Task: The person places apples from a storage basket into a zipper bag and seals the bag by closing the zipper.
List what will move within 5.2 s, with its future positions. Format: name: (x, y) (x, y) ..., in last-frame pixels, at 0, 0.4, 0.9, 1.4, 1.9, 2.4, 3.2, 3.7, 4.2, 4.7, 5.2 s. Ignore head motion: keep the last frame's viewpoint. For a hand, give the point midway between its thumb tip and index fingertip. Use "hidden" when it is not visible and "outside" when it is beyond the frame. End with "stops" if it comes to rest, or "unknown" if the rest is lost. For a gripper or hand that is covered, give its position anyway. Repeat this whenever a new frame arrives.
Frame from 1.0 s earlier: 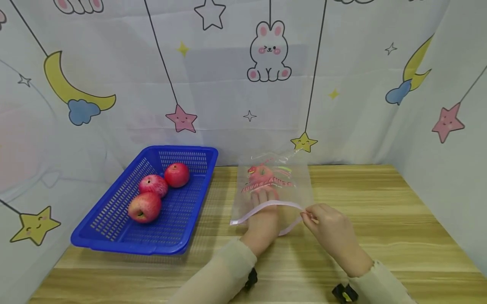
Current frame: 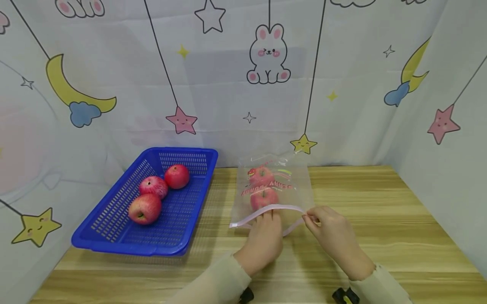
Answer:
left hand: (272, 222) (272, 227) (272, 236) (268, 234) (261, 227) (254, 218) (236, 199) (226, 193) (213, 182) (203, 172) (190, 165)

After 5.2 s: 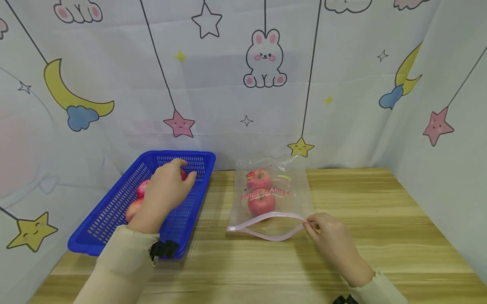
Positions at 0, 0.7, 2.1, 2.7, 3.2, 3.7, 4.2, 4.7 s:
red apple with yellowish top: (135, 211) (135, 211) (135, 211) (135, 211) (135, 211) (135, 211) (152, 207) (152, 208)
left hand: (188, 168) (174, 163) (163, 174) (159, 187) (150, 190) unknown

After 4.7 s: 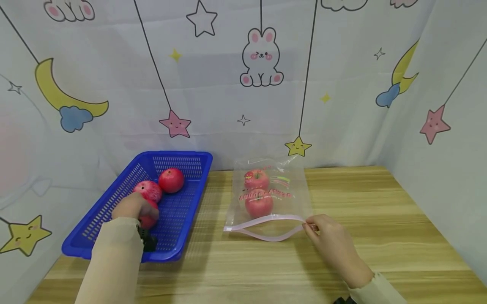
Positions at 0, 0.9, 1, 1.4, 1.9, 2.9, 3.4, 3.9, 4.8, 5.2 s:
red apple with yellowish top: (145, 213) (155, 199) (155, 198) (157, 196) (159, 197) (170, 184) (173, 182) (176, 180) (183, 183) (185, 184)
left hand: (147, 212) (153, 191) (155, 189) (158, 188) (162, 188) (170, 177) (172, 175) (177, 174) (181, 177) (184, 178)

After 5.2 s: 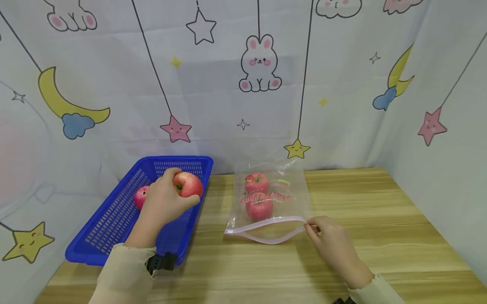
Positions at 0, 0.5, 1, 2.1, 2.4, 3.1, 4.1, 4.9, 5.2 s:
red apple with yellowish top: (186, 188) (194, 191) (205, 193) (231, 207) (235, 211) (246, 222) (260, 234) (268, 240) (269, 241)
left hand: (185, 182) (192, 185) (204, 188) (229, 204) (233, 207) (244, 219) (258, 232) (265, 237) (266, 238)
right hand: (302, 224) (303, 222) (304, 221) (302, 220) (301, 219) (299, 217) (295, 214) stops

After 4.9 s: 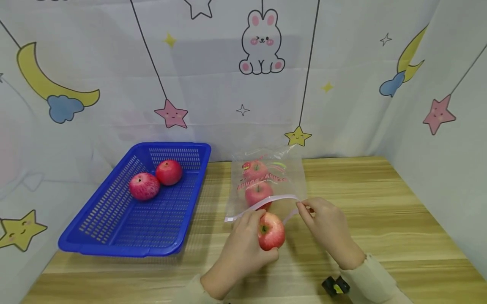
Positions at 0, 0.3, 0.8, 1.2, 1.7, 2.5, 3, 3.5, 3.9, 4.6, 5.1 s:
red apple with yellowish top: (269, 231) (270, 232) (270, 230) (270, 226) (269, 221) (265, 215) (260, 210) (257, 205) stops
left hand: (266, 229) (267, 230) (267, 226) (267, 221) (270, 220) (269, 217) (265, 213) (262, 207) (259, 205) (257, 205) (262, 210)

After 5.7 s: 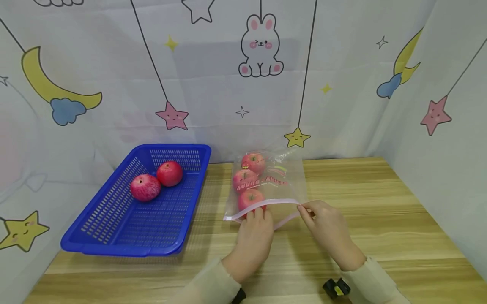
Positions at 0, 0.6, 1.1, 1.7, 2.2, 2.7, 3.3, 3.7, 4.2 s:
left hand: (262, 220) (259, 226) (256, 225) (248, 220) (241, 215) (235, 209) (230, 201) (225, 197) (216, 191)

